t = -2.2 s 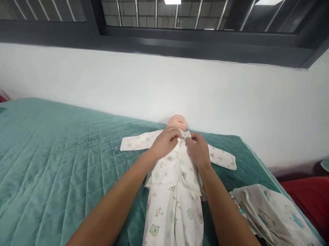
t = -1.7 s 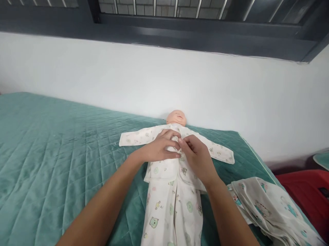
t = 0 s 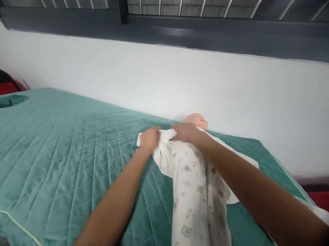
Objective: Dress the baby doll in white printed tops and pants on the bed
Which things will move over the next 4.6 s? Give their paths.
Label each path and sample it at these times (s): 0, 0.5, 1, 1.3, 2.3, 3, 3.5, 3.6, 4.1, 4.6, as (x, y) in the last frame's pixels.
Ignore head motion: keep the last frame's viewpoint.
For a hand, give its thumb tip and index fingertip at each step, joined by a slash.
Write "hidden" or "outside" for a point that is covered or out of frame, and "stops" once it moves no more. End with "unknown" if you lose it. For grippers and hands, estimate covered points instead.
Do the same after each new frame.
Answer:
baby doll: (192, 154) (196, 158) (196, 158) (191, 157) (183, 157) (182, 154) (189, 155) stops
white top with green bear print: (166, 154) (164, 154) (227, 175) (226, 172) (223, 173) (226, 173) stops
white pants with green bear print: (198, 198) (198, 198) (198, 198) (198, 198) (198, 198) (198, 198) (192, 201) (191, 203) (191, 226) (189, 235)
left hand: (157, 132)/(161, 130) (142, 135)/(146, 125) (222, 149)/(218, 149) (220, 155)/(222, 144) (210, 142)/(211, 140) (215, 146)/(214, 144) (197, 144)/(188, 134) (197, 145)/(188, 135) (201, 157)/(189, 154) (171, 171)/(165, 171)
right hand: (174, 137)/(174, 135) (176, 136)/(174, 131) (226, 148)/(221, 142) (232, 148)/(228, 146) (238, 145)/(234, 144) (259, 144)/(250, 141) (200, 152)/(200, 137) (197, 155)/(200, 137) (193, 164)/(202, 160) (210, 191)/(216, 194)

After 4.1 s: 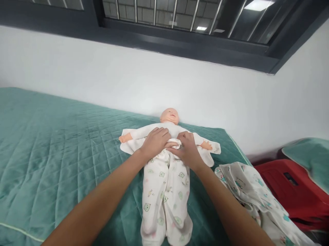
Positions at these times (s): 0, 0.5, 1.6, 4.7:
white top with green bear print: (198, 152) (198, 152) (198, 152) (167, 148)
white pants with green bear print: (166, 191) (165, 200) (165, 198) (128, 203)
left hand: (175, 142)/(166, 141) (151, 156)/(147, 157) (154, 234)/(151, 175) (117, 177)/(120, 172)
right hand: (168, 148)/(175, 144) (181, 166)/(187, 168) outside/(178, 190) (164, 136)/(168, 133)

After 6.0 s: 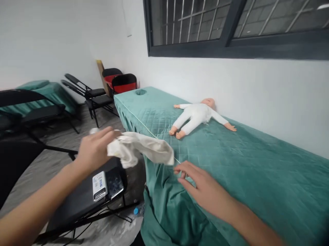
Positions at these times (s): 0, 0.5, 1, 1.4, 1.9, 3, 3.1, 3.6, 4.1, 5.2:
white top with teal print: hidden hidden outside outside (312, 200) (317, 193) outside (316, 180) (309, 191) (267, 173)
white pants with teal print: outside outside outside outside (324, 219) outside outside stops

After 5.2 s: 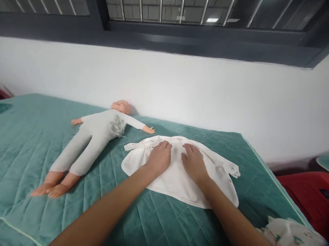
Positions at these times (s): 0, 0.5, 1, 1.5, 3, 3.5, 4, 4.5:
baby doll: (102, 127) (102, 124) (133, 126) (187, 161) hidden (188, 162) (178, 161) (177, 160)
white top with teal print: (179, 171) (166, 164) (166, 164) (166, 164) (159, 169) (157, 166) (171, 164) (173, 163)
left hand: (165, 147)/(167, 145) (84, 123)/(80, 123) (111, 129)/(122, 133) (166, 161)/(167, 163) (172, 141)/(170, 147) (174, 136)/(172, 142) (190, 146)/(189, 152) (189, 195)/(190, 194)
right hand: (185, 150)/(183, 144) (128, 114)/(139, 111) (142, 102)/(149, 99) (196, 136)/(204, 125) unknown

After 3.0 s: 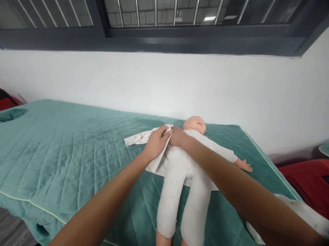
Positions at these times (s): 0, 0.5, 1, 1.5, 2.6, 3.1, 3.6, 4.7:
baby doll: hidden (187, 150) (177, 149) (177, 148) (171, 144) (169, 144) hidden (171, 151)
white top with teal print: (160, 156) (159, 155) (170, 149) (171, 147) (206, 165) (224, 154) (203, 141) (184, 148)
left hand: (170, 130)/(170, 136) (173, 127)/(172, 133) (186, 132)/(186, 138) (185, 171)/(187, 172) (203, 141)/(206, 138) (200, 145)/(201, 142) unknown

